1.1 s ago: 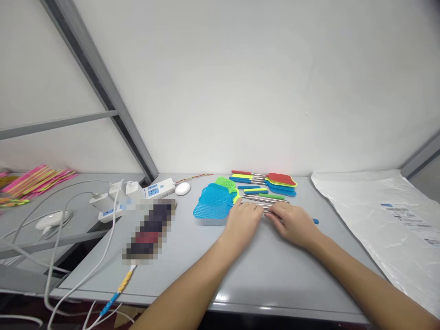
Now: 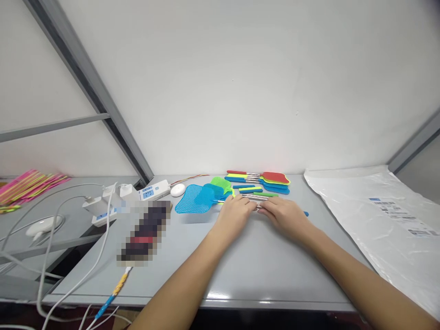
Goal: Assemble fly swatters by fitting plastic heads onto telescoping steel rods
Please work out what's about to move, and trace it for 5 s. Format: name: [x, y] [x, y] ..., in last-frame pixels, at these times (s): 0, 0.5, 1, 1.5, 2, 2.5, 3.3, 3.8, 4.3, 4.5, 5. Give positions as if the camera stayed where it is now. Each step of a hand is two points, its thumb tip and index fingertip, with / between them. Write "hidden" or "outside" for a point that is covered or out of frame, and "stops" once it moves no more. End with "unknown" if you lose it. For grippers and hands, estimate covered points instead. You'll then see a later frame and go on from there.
blue fly swatter with telescoping steel rod: [195, 200] [190, 194] [177, 198] [184, 193] [187, 193] [170, 196] [155, 201] [148, 194] [139, 201] [143, 198] [137, 192]
left hand: [253, 209]/[254, 212] [248, 203]/[247, 206] [246, 203]/[244, 205] [252, 204]/[250, 204] [244, 199]/[242, 201] [251, 204]/[248, 203] [254, 205]/[252, 208] [250, 201]/[246, 201] [256, 203]/[251, 206] [255, 204]/[252, 207] [252, 199]/[250, 200]
right hand: [261, 210]/[264, 212] [264, 206]/[267, 210] [265, 204]/[269, 207] [263, 205]/[269, 210] [267, 202]/[272, 206] [265, 204]/[271, 208] [266, 206]/[273, 210] [271, 202]/[276, 205] [267, 205]/[269, 205] [264, 206]/[266, 208] [272, 200]/[273, 203]

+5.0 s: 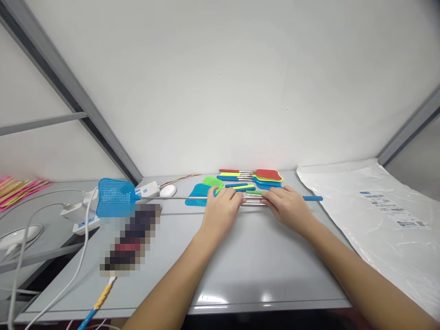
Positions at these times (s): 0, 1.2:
blue fly swatter with telescoping steel rod: [117, 198] [131, 192]
left hand: [243, 199]/[242, 200] [268, 191]/[268, 193]
right hand: [264, 199]/[265, 202] [279, 193]/[296, 199]

